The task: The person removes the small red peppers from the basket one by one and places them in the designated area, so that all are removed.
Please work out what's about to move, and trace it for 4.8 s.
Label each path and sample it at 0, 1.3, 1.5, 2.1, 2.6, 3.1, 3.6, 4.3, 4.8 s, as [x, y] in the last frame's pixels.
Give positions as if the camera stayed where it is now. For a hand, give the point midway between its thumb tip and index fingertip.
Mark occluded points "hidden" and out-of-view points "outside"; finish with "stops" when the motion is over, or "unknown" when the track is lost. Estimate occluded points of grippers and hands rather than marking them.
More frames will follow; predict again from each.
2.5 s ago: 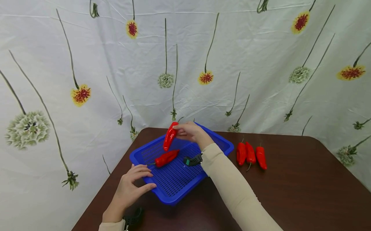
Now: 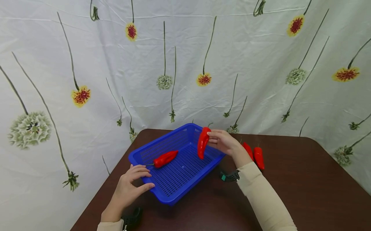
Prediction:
small red pepper: [203, 142] [216, 145] [218, 146] [225, 144] [234, 143] [237, 143] [240, 143] [245, 144] [248, 146]
right hand: [198, 132] [212, 135] [214, 135] [221, 134] [229, 133] [232, 133] [236, 134] [240, 135] [243, 136]

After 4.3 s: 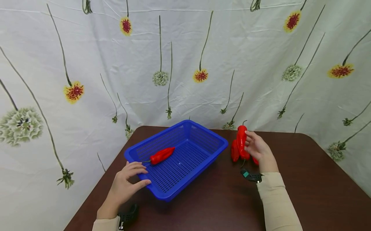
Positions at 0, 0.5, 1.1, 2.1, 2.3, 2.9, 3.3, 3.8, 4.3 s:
small red pepper: [241, 141] [244, 142] [248, 144] [255, 148] [258, 149] [261, 151] [263, 154] stops
right hand: [236, 131] [239, 133] [243, 134] [250, 135] [252, 137] [255, 142] [257, 145] [257, 146] [256, 148]

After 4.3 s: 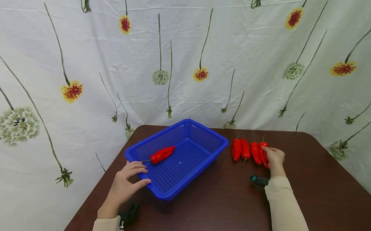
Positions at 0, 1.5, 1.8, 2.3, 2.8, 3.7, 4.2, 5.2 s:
right hand: [257, 147] [258, 148] [259, 148] [260, 148] [260, 144] [236, 130] [217, 128] [183, 125]

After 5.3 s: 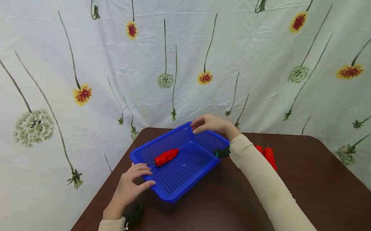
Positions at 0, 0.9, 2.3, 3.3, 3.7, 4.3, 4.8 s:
right hand: [185, 129] [168, 138] [159, 150] [160, 152] [161, 152] [162, 153] [164, 154]

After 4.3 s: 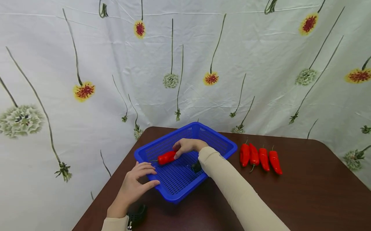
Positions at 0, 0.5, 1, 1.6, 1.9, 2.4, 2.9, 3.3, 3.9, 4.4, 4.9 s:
small red pepper: [169, 157] [169, 158] [169, 158] [169, 162] [169, 162] [169, 165] [169, 167] [169, 166] [169, 166] [168, 162] [165, 153]
right hand: [166, 153] [168, 154] [170, 155] [171, 160] [171, 161] [171, 164] [170, 165] [170, 164] [171, 164] [170, 161] [168, 156]

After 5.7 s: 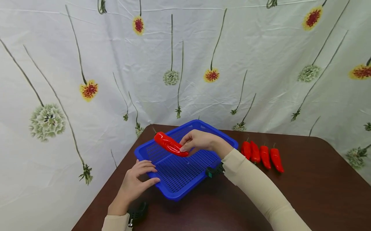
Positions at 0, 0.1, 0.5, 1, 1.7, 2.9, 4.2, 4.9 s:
small red pepper: [170, 145] [172, 144] [177, 140] [186, 141] [199, 142] [223, 140] [247, 138] [258, 136]
right hand: [172, 150] [174, 149] [179, 146] [187, 148] [199, 149] [221, 148] [241, 145] [251, 143]

